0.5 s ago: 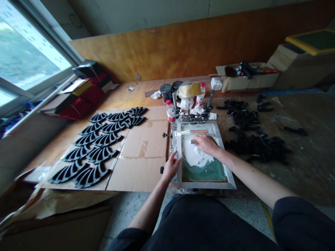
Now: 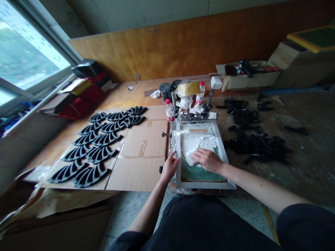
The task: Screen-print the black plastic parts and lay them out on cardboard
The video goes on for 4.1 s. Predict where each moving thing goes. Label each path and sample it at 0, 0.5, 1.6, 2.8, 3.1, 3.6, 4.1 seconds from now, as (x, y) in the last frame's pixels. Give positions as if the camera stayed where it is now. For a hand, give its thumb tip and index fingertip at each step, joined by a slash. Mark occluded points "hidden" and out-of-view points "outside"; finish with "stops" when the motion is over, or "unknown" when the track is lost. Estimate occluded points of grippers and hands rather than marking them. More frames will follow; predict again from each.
aluminium printing screen with yellow edge: (202, 155) (210, 148) (208, 116) (205, 156) (202, 154) (202, 154) (207, 153)
ink-covered squeegee: (194, 158) (194, 124) (194, 124) (194, 124) (193, 135) (194, 156) (192, 130)
left hand: (179, 158)/(176, 151) (166, 140)/(174, 141) (157, 162)/(153, 167) (176, 154)/(178, 151) (179, 158)/(176, 152) (179, 158)/(176, 152) (170, 148)/(176, 147)
right hand: (200, 159)/(196, 160) (218, 116)/(216, 115) (239, 150)/(233, 145) unknown

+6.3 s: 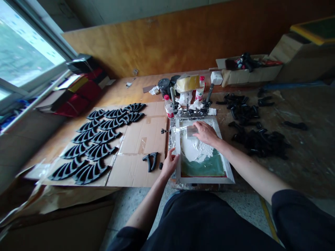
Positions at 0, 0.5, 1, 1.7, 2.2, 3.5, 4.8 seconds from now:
aluminium printing screen with yellow edge: (202, 150) (201, 149) (206, 150) (210, 111) (210, 111) (201, 149) (219, 114)
ink-covered squeegee: (192, 131) (194, 152) (191, 103) (191, 103) (191, 103) (193, 143) (195, 103)
curved black plastic part: hidden hidden hidden (177, 153) hidden (144, 165) (144, 165)
curved black plastic part: hidden hidden hidden hidden (237, 141) hidden (195, 148)
left hand: (179, 155)/(176, 149) (178, 155)/(176, 150) (169, 144)/(175, 143) (178, 153)/(182, 158) unknown
right hand: (193, 135)/(192, 128) (200, 153)/(195, 155) (201, 119)/(199, 111) (197, 151)/(197, 152) (233, 142)/(232, 142) (195, 145)/(194, 145) (199, 149)/(202, 149)

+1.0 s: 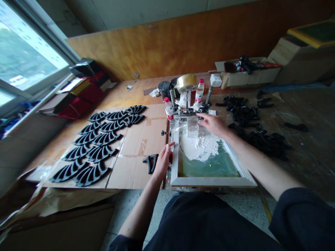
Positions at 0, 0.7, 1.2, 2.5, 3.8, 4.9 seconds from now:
aluminium printing screen with yellow edge: (205, 152) (209, 113) (209, 113) (201, 151) (217, 116) (217, 116)
ink-covered squeegee: (193, 127) (193, 127) (193, 127) (192, 144) (194, 105) (194, 105)
curved black plastic part: hidden (177, 154) hidden (144, 167) stops
curved black plastic part: hidden hidden (236, 142) hidden (195, 149) (142, 171)
left hand: (169, 146)/(175, 145) (178, 155)/(182, 160) unknown
right hand: (201, 121)/(199, 113) (197, 153)/(197, 154) (233, 144)/(232, 143) (195, 146)/(194, 147) (199, 151)/(202, 151) (203, 151)/(194, 148)

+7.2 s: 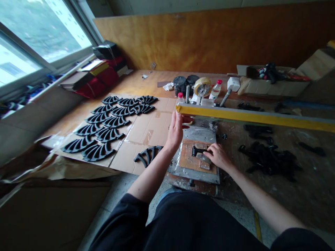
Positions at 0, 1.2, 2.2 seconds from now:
aluminium printing screen with yellow edge: (236, 116) (197, 111) (197, 111)
curved black plastic part: (159, 150) (155, 145) (144, 120)
curved black plastic part: (153, 153) (153, 145) (142, 120)
curved black plastic part: (147, 155) (144, 142) (136, 117)
curved black plastic part: (141, 159) (139, 142) (131, 115)
curved black plastic part: (200, 151) (136, 144) (129, 118)
left hand: (177, 113)/(185, 114) (139, 145)/(136, 149) (140, 125)/(139, 121)
right hand: (207, 150)/(210, 150) (149, 159)/(150, 155) (155, 168)/(153, 158)

